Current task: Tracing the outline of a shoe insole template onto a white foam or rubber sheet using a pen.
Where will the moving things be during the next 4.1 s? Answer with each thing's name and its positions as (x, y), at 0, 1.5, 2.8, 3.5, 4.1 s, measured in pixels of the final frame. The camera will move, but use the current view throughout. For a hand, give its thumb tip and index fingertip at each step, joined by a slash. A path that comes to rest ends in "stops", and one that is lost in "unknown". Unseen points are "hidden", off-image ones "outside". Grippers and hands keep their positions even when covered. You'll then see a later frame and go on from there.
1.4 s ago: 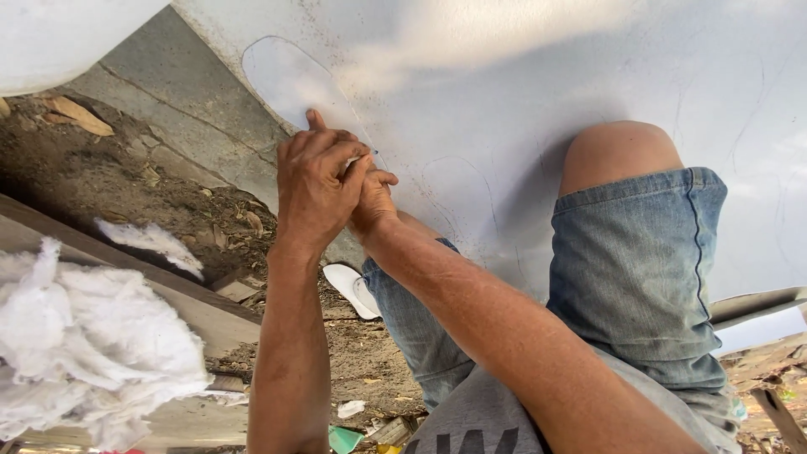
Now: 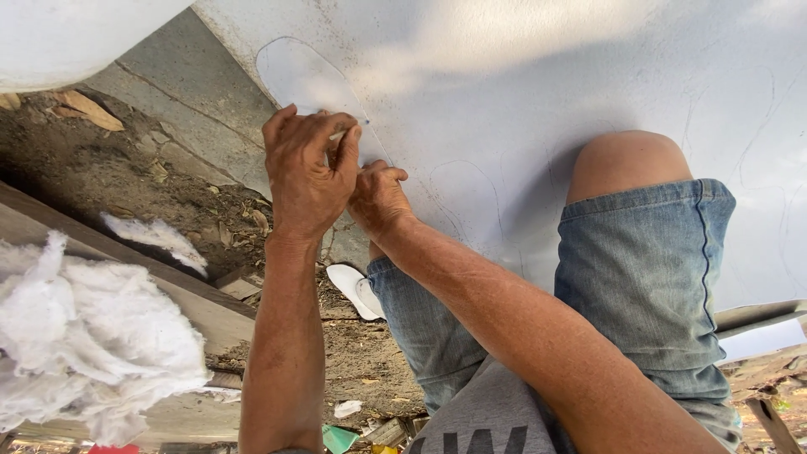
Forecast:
white insole template: (328, 103) (323, 109) (336, 120) (405, 208) (396, 98)
thin blue-tipped pen: (347, 130) (272, 62) hidden (306, 259) (343, 196)
left hand: (363, 126)/(358, 126) (275, 69)/(271, 60) (330, 259)/(338, 242) (300, 271)/(307, 255) (351, 197)/(352, 180)
right hand: (370, 195)/(376, 194) (380, 165)/(322, 131) (339, 117)/(278, 31) (449, 239)/(455, 239) (436, 162)/(442, 172)

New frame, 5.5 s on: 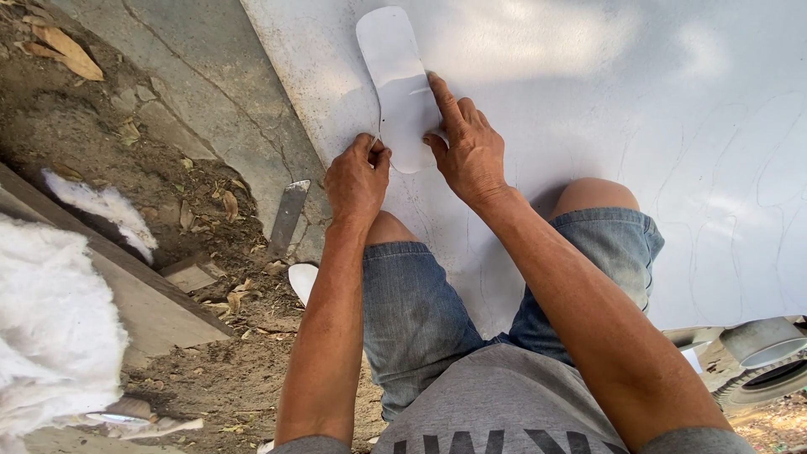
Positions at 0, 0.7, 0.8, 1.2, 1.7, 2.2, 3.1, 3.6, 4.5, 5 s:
white insole template: (398, 88) (398, 88) (397, 89) (395, 90) (394, 84) (396, 82) (394, 82) (395, 79) (393, 54) (395, 71)
thin blue-tipped pen: (375, 143) (364, 144) (365, 143) (364, 140) (375, 147) (377, 146) (363, 102) (351, 64) (427, 75) (422, 40)
left hand: (387, 150)/(381, 156) (383, 149)/(376, 154) (383, 148)/(375, 155) (382, 147)/(373, 154) (398, 163)/(376, 146) (398, 162)/(377, 150) (303, 130)/(325, 127) (349, 89)/(348, 70) (439, 79)/(432, 74) (425, 48)/(422, 37)
right hand: (432, 138)/(435, 77) (423, 140)/(435, 76) (422, 139)/(435, 76) (423, 136)/(414, 81) (420, 136)/(413, 75) (414, 136)/(406, 63) (417, 158)/(403, 66) (428, 151)/(402, 63) (432, 143)/(410, 95) (434, 142)/(402, 66)

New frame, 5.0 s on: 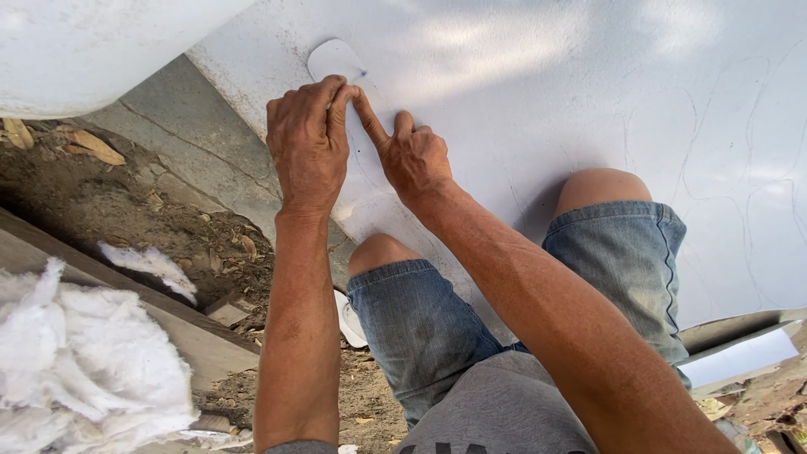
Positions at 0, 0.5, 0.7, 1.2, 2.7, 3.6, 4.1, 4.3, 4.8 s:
white insole template: (359, 103) (351, 95) (349, 94) (358, 110) (342, 78) (340, 106) (342, 108) stops
thin blue-tipped pen: (349, 86) (379, 109) (379, 115) (342, 86) (338, 64) (309, 53) (300, 72) (301, 79) (330, 114)
left hand: (352, 93)/(350, 82) (394, 129)/(387, 119) (389, 120)/(381, 115) (354, 83)/(354, 77) (339, 81)/(340, 67) (314, 70)/(310, 59) (306, 90)/(303, 78) (308, 100)/(304, 88) (343, 133)/(338, 119)
right hand: (414, 161)/(363, 99) (407, 162)/(392, 137) (405, 161)/(383, 124) (406, 142)/(357, 99) (353, 127)/(330, 84) (359, 130)/(350, 96) (358, 128)/(351, 97) (361, 127)/(354, 98) (367, 130)/(345, 94)

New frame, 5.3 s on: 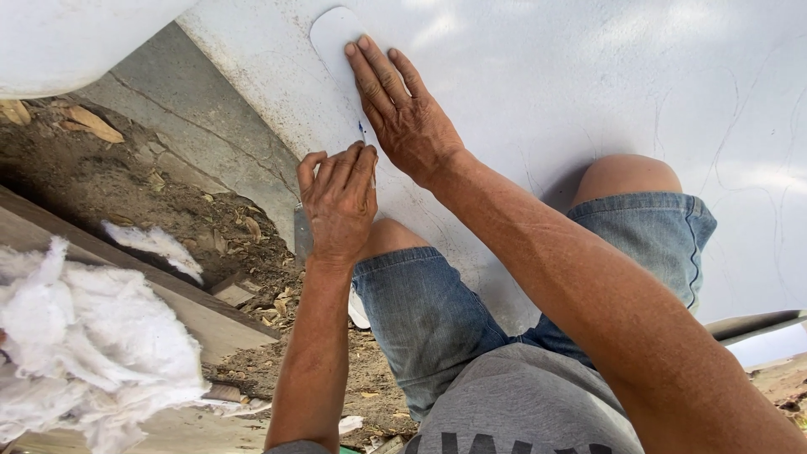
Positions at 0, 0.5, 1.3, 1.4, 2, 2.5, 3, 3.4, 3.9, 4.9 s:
thin blue-tipped pen: (364, 137) (379, 169) hidden hidden hidden (423, 187) (399, 191) (358, 170) (352, 147) (414, 154)
left hand: (368, 160)/(371, 145) (382, 188)/(387, 176) (428, 199)/(431, 189) (433, 196)/(436, 185) (414, 204)/(432, 189) (413, 203)/(428, 189) (397, 203)/(401, 192) (361, 182)/(358, 173) (367, 157)/(368, 129) (433, 158)/(427, 150)
right hand: (373, 113)/(355, 69) (377, 115)/(357, 70) (370, 107)/(351, 65) (369, 107)/(349, 64) (371, 107)/(350, 65) (373, 108)/(352, 67) (378, 108)/(348, 67) (388, 115)/(354, 69) (395, 149)/(373, 109) (409, 207)/(408, 182)

